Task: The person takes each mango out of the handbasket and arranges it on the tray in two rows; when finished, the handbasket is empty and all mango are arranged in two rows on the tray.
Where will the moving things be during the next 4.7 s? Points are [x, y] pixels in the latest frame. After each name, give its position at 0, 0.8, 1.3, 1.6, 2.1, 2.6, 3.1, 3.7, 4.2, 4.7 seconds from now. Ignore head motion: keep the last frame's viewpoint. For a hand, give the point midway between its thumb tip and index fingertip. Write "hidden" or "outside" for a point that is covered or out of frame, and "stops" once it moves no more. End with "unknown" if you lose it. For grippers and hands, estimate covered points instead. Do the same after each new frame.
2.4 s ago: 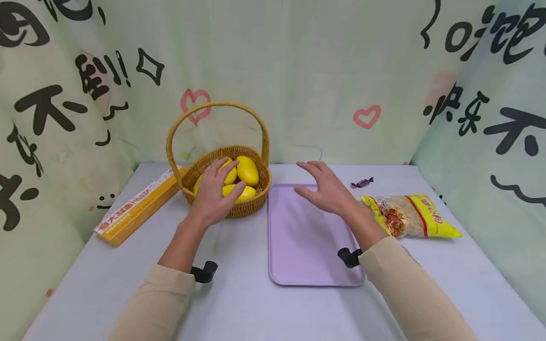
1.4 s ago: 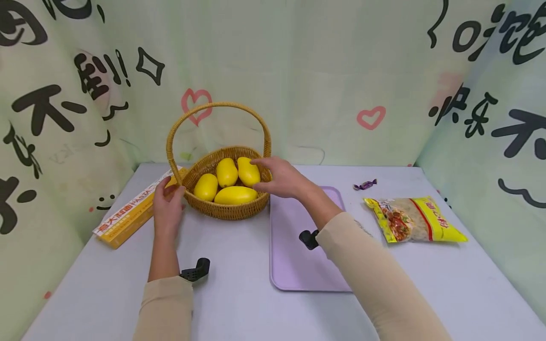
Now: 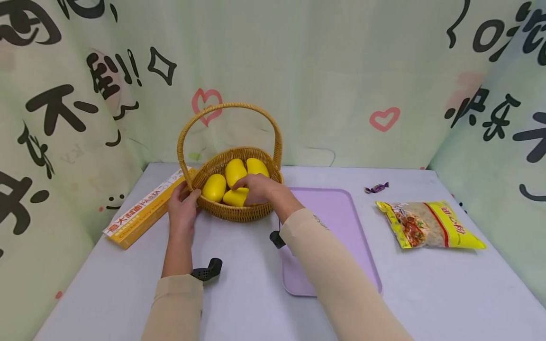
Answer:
yellow mango: [241, 197] [241, 189] [255, 178] [267, 173] [290, 171] [304, 184] [304, 200] [304, 208] [302, 207] [301, 203]
right hand: [248, 197] [247, 186] [261, 174] [273, 170] [296, 166] [309, 178] [308, 193] [307, 201] [304, 199] [302, 193]

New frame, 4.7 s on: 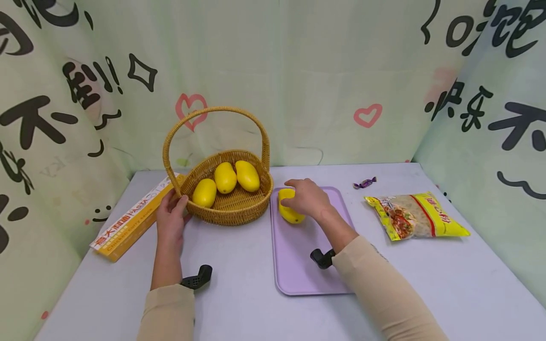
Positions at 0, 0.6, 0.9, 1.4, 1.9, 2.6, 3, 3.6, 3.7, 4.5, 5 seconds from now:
yellow mango: [247, 175] [247, 175] [247, 175] [247, 175] [247, 174] [243, 180] [242, 182] [245, 179] [245, 179] [246, 167] [253, 165]
right hand: [291, 192] [271, 173] [260, 172] [250, 170] [248, 169] [248, 176] [247, 176] [248, 174] [248, 175] [248, 165] [255, 164]

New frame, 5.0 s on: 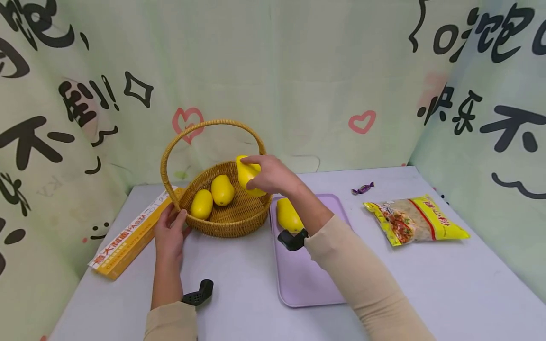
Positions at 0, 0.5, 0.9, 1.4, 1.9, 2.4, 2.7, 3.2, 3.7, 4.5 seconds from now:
yellow mango: [251, 176] [271, 174] [294, 173] [319, 180] [327, 199] [325, 209] [325, 209] [321, 210] stops
right hand: [253, 174] [274, 171] [297, 171] [321, 178] [327, 196] [326, 206] [324, 206] [320, 201] [305, 188] [267, 176]

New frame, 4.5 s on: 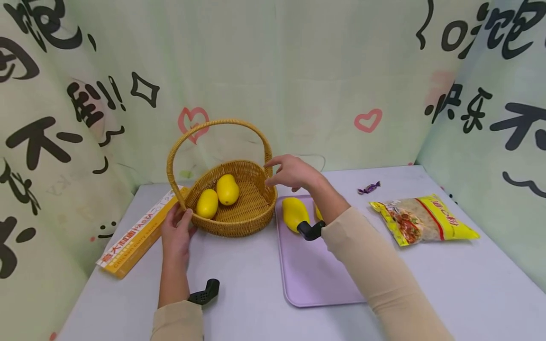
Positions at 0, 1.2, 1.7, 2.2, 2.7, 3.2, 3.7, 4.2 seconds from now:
yellow mango: [228, 189] [228, 189] [227, 189] [226, 189] [228, 183] [236, 179] [246, 184] [263, 185]
right hand: [272, 176] [235, 175] [233, 180] [233, 181] [235, 177] [242, 174] [251, 178] [270, 181]

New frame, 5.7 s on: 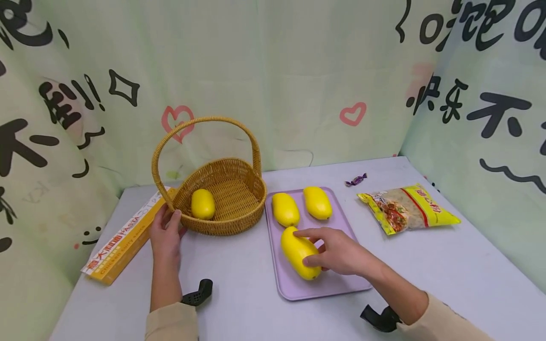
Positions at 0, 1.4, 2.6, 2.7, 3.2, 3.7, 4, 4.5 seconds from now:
right hand: [304, 246] [292, 220] [246, 186] [243, 186] [232, 186] [220, 183] [212, 184] [205, 186]

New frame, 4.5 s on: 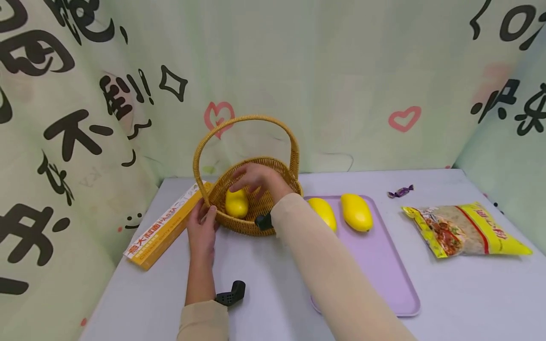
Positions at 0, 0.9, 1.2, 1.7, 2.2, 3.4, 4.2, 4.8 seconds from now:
yellow mango: [237, 203] [236, 202] [239, 193] [250, 187] [269, 186] [319, 204] [361, 232] [376, 264]
right hand: [240, 184] [237, 195] [241, 186] [251, 181] [271, 179] [325, 194] [367, 225] [379, 252]

